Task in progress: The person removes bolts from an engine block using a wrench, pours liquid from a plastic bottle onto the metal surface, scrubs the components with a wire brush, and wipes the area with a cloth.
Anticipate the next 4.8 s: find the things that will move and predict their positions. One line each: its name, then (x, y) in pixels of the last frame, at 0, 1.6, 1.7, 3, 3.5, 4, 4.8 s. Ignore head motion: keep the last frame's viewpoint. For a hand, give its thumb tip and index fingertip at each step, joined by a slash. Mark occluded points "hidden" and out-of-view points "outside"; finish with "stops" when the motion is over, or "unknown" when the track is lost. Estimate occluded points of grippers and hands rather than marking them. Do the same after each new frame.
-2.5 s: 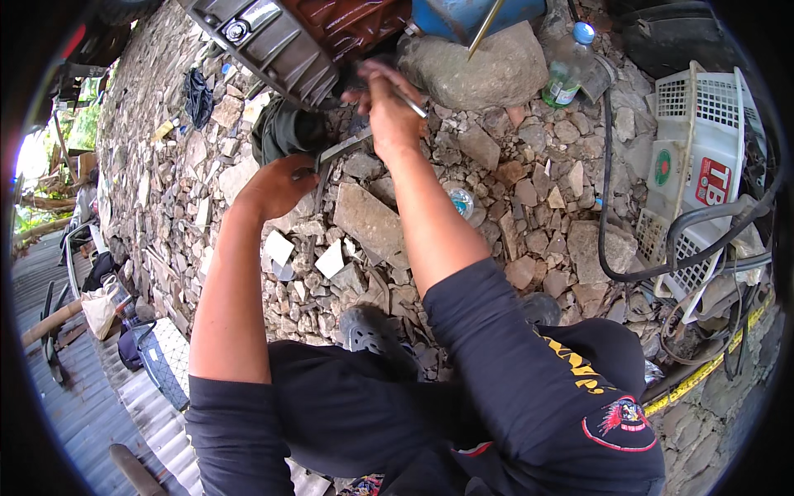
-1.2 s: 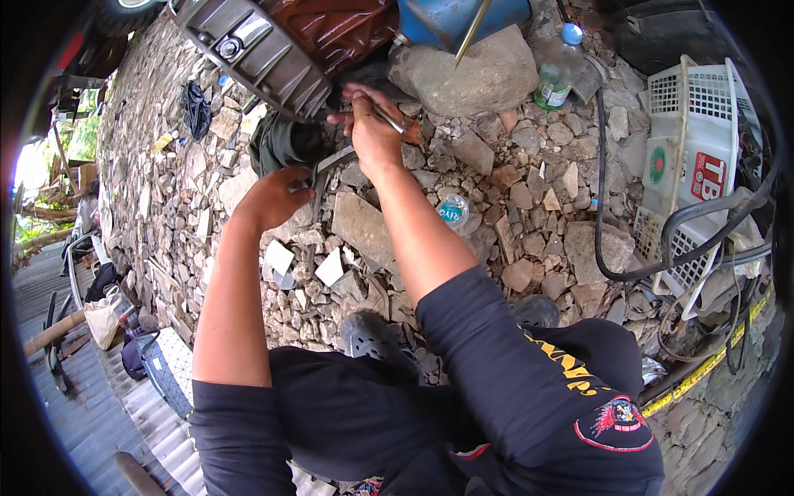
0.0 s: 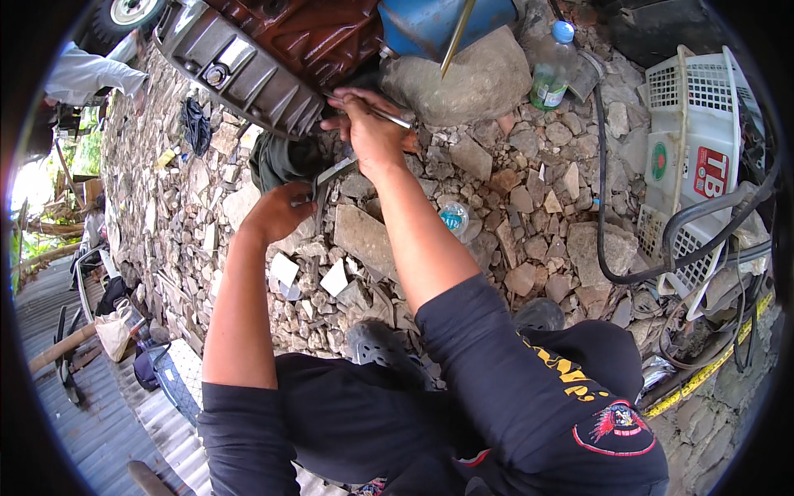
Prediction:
thin silver metal tool: (388, 117) (278, 43) (281, 41) (338, 34) (451, 156) (399, 185) hidden
dark green cloth: (285, 160) (285, 160) (285, 160) (285, 160) (292, 161) (266, 186) (269, 179)
left hand: (312, 209)/(308, 191) (311, 216)/(304, 193) (312, 217)/(306, 194) (284, 208)/(277, 194) (290, 170)/(274, 169) (226, 164)/(240, 163) (199, 188)/(209, 179)
right hand: (349, 93)/(340, 89) (253, 33)/(260, 31) (255, 35)/(262, 34) (294, 36)/(295, 38) (485, 173)/(485, 169) (407, 195)/(404, 183) (303, 95)/(290, 109)

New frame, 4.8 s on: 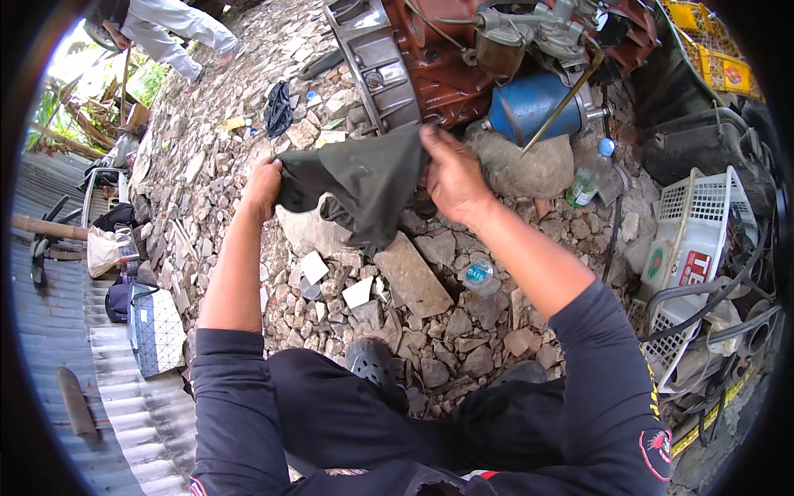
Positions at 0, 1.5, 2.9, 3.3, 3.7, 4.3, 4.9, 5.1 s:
dark green cloth: (360, 180) (391, 40) (370, 136) (386, 131) (392, 126) (381, 136) (375, 131) (373, 133)
left hand: (279, 161)/(288, 158) (335, 133)/(348, 134) (324, 139)/(327, 141) (311, 143)/(315, 146) (322, 137)/(325, 140) (324, 143)/(326, 145) (328, 144)/(331, 145) (351, 143)/(354, 138)
right hand: (426, 129)/(410, 135) (349, 42)/(368, 46) (335, 42)/(368, 44) (345, 10)/(378, 23) (350, 18)/(365, 9) (396, 94)/(385, 60) (373, 77)/(359, 54) (378, 77)/(376, 52)

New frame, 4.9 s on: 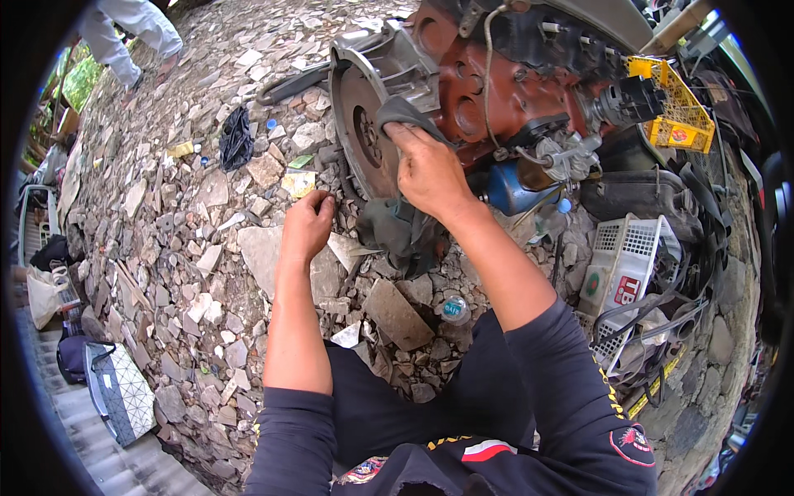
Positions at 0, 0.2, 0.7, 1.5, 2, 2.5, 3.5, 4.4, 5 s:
dark green cloth: (403, 205) (402, 208) (427, 195) (418, 134) (409, 127) (424, 137) (422, 161) (423, 166) (417, 171)
left hand: (330, 200)/(329, 198) (362, 204)/(359, 196) (386, 214)/(383, 205) (357, 187)/(363, 186) (350, 185)/(353, 187) (359, 196)/(354, 197) (357, 207)/(349, 208) (349, 218)/(344, 216) (347, 226)/(341, 221)
right hand: (411, 152)/(395, 122) (418, 155)/(417, 126) (445, 179)/(467, 152) (396, 134)/(402, 121) (381, 137)/(390, 130) (398, 142)/(403, 121) (434, 110)/(435, 123) (432, 106)/(436, 121) (436, 161)/(436, 162)

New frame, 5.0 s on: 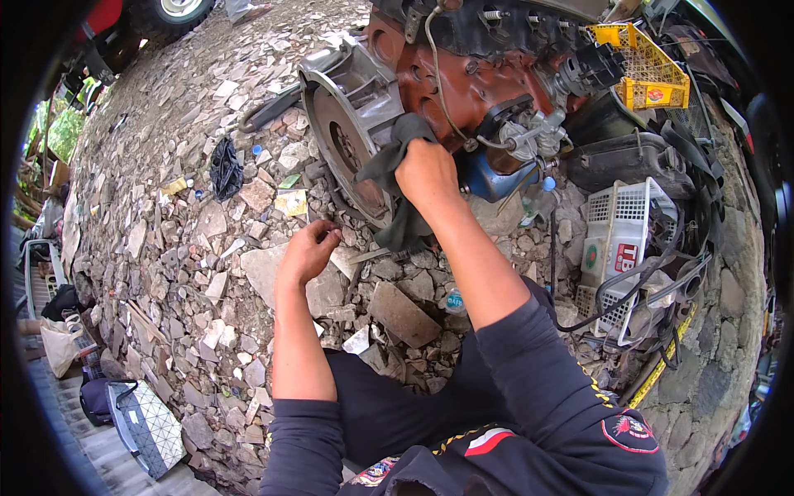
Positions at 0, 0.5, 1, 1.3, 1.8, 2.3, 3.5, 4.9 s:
dark green cloth: (395, 174) (399, 146) (403, 220) (390, 213) (367, 151) (422, 147) (399, 146) (402, 166)
left hand: (339, 236)/(333, 231) (349, 230)/(343, 226) (359, 230)/(351, 226) (351, 234)/(343, 230) (340, 235)/(335, 229) (343, 234)/(337, 230) (341, 237)/(335, 233) (348, 228)/(342, 225)
right hand: (410, 161)/(412, 162) (380, 158)/(385, 166) (387, 157)/(386, 153) (376, 148)/(378, 140) (386, 124)/(392, 118) (378, 120)/(399, 117) (365, 168)/(384, 158) (385, 187)/(394, 176)

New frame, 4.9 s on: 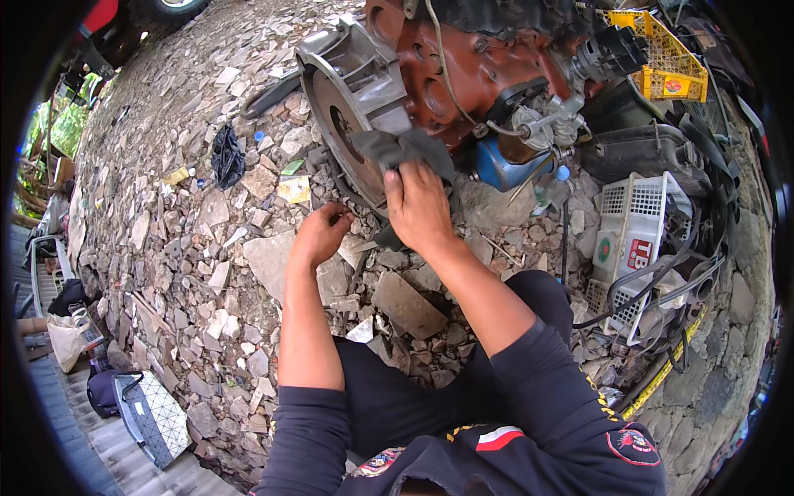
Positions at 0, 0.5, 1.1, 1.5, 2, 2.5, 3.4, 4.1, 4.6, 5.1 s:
dark green cloth: (407, 154) (379, 128) (388, 136) (381, 123) (384, 105) (390, 109) (406, 124) (371, 153) (394, 145) (389, 154)
left hand: (352, 219)/(346, 214) (363, 219)/(355, 212) (364, 218)/(359, 211) (366, 215)/(361, 208) (352, 221)/(345, 214) (333, 227)/(330, 222) (356, 221)/(349, 215) (377, 213)/(366, 203) (368, 215)/(363, 205) (371, 222)/(366, 208)
right hand: (389, 177)/(398, 164) (375, 133)/(375, 132) (367, 176)/(370, 168) (351, 136)/(364, 137) (357, 127)/(367, 128) (363, 124)/(377, 119) (375, 143)/(383, 147) (388, 154)/(377, 140) (378, 184)/(385, 152) (384, 179)/(389, 162)

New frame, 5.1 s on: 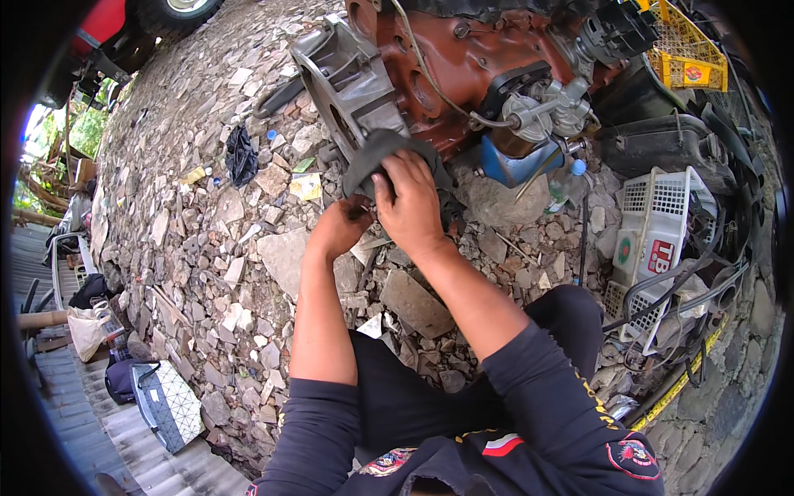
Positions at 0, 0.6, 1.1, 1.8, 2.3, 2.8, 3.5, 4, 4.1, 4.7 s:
dark green cloth: (382, 151) (388, 206) (385, 228) (371, 201) (373, 160) (393, 128) (392, 178) (393, 198) (396, 191) (375, 200)
left hand: (374, 220)/(370, 205) (359, 225)/(369, 219) (327, 195)/(339, 193) (337, 213)/(332, 210) (346, 206)/(342, 202) (343, 213)/(339, 211) (356, 214)/(351, 205) (371, 218)/(380, 200) (371, 214)/(378, 199) (362, 210)/(361, 195)
right hand: (378, 178)/(382, 160) (423, 208)/(428, 183) (419, 223)/(432, 215) (378, 144)/(394, 136) (359, 142)/(364, 141) (377, 155)/(390, 139) (400, 194)/(389, 170) (412, 199)/(410, 182) (412, 170)/(417, 166) (406, 187)/(400, 180)

